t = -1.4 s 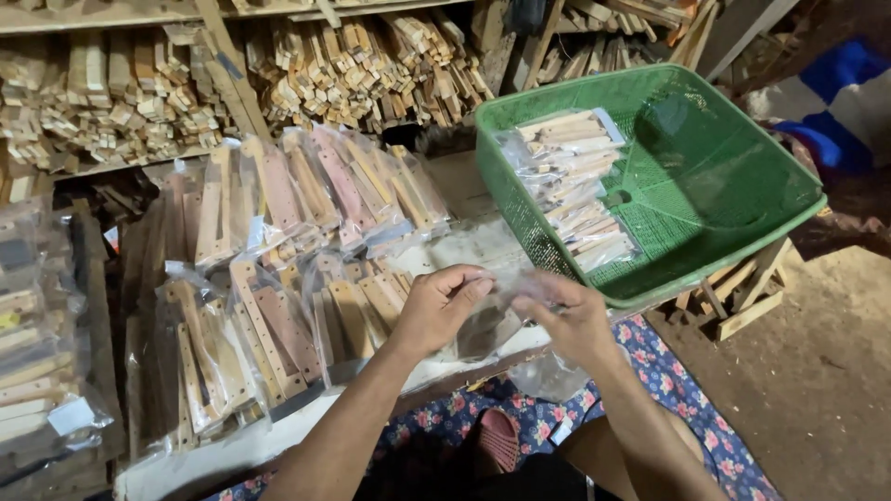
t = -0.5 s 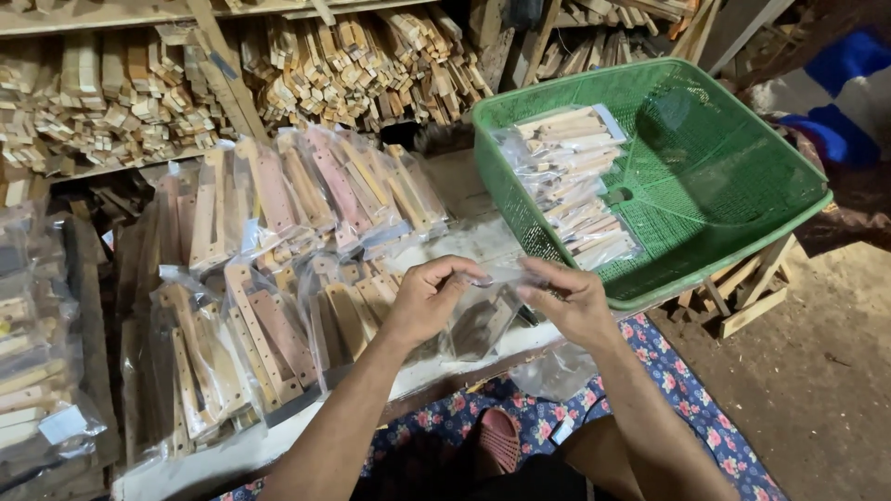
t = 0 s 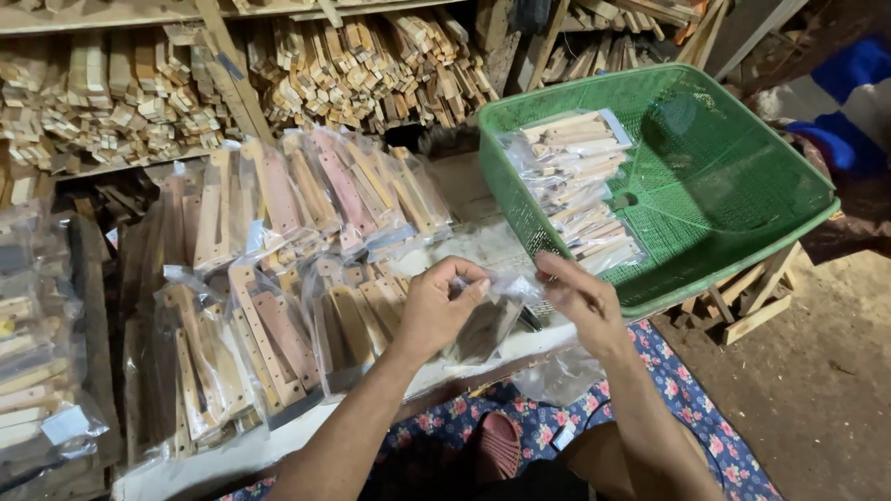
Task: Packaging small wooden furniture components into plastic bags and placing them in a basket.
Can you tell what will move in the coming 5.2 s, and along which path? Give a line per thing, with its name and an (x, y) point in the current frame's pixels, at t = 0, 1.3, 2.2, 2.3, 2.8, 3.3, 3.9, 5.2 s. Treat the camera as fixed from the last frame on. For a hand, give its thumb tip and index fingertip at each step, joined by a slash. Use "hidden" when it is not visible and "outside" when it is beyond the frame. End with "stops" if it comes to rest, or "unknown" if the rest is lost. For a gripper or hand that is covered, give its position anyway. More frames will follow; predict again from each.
clear bag of wooden slats: (489, 317) (485, 314) (488, 322) (491, 321) (488, 323) (494, 331) (493, 334) (272, 329)
black and yellow stapler: (529, 319) hidden hidden hidden (518, 308) (522, 294) (511, 297) (523, 313)
left hand: (488, 287)/(487, 280) (484, 281)/(496, 281) (497, 287)/(498, 280) (505, 295)/(496, 281) (486, 278)/(489, 274) (495, 287)/(505, 285) (518, 317)/(508, 289) (262, 290)/(226, 286)
right hand: (548, 290)/(534, 265) (504, 295)/(498, 298) (497, 287)/(502, 284) (498, 284)/(503, 284) (512, 299)/(520, 298) (514, 311)/(515, 273) (517, 304)/(514, 290) (308, 344)/(309, 333)

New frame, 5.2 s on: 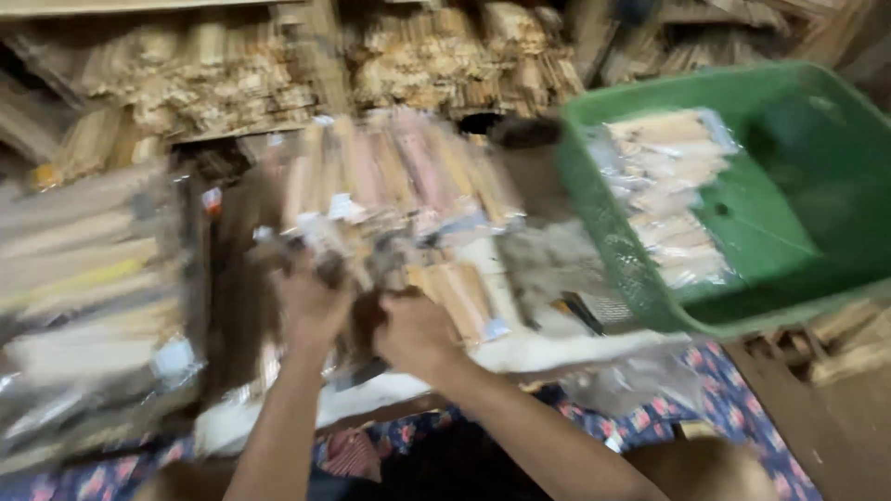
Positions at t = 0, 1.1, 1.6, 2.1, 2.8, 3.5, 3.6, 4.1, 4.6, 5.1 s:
clear bag of wooden slats: (668, 136) (685, 129) (722, 184) (583, 298) (583, 289) (576, 279) (574, 280) (580, 286) (568, 291) (565, 302)
left hand: (344, 266)/(312, 258) (636, 195)/(636, 181) (700, 122)/(679, 66) (560, 272)/(568, 272) (550, 255)/(578, 253) (579, 248)/(585, 244) (579, 246)/(590, 244) (593, 244)/(601, 241) (583, 246)/(589, 245) (578, 250)/(561, 237)
right hand: (381, 321)/(381, 312) (655, 138)/(645, 130) (852, 31)/(827, 87) (639, 278)/(625, 282) (626, 273)/(617, 269) (627, 252)/(613, 249) (619, 249)/(605, 244) (595, 252)/(591, 245) (580, 260)/(571, 271) (566, 267)/(569, 267)

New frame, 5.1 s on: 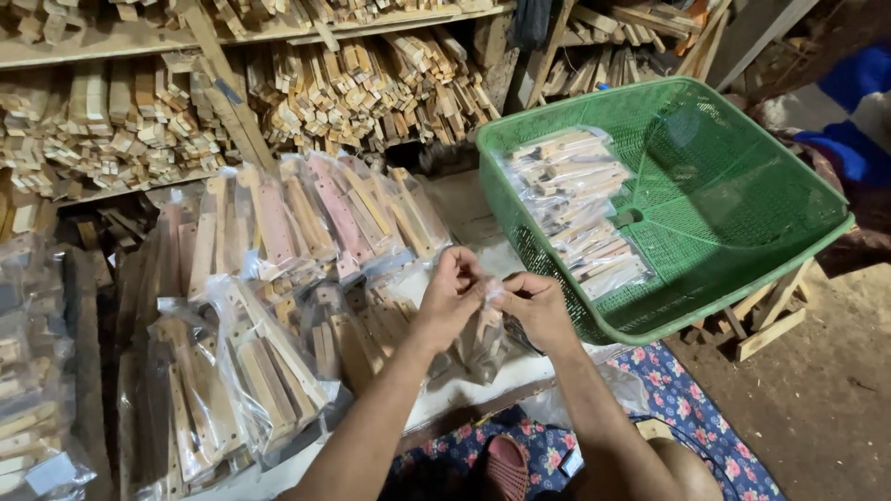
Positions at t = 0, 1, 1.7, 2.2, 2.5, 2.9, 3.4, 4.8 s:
clear bag of wooden slats: (483, 334) (474, 342) (484, 351) (486, 348) (487, 353) (458, 343) (363, 377) (398, 358)
black and yellow stapler: (524, 336) (521, 330) (522, 310) (526, 315) (526, 315) (525, 307) hidden (508, 352)
left hand: (493, 278)/(477, 266) (479, 284)/(485, 279) (497, 304)/(508, 301) (501, 301)/(494, 272) (536, 350)/(508, 287) (477, 293)/(437, 294) (336, 305)/(302, 317) (365, 355)/(356, 319)
right hand: (485, 295)/(489, 294) (516, 339)/(521, 325) (519, 335)/(519, 292) (515, 329)/(522, 319) (516, 328)/(519, 310) (506, 312)/(533, 322) (456, 345)/(446, 318) (440, 336)/(434, 309)

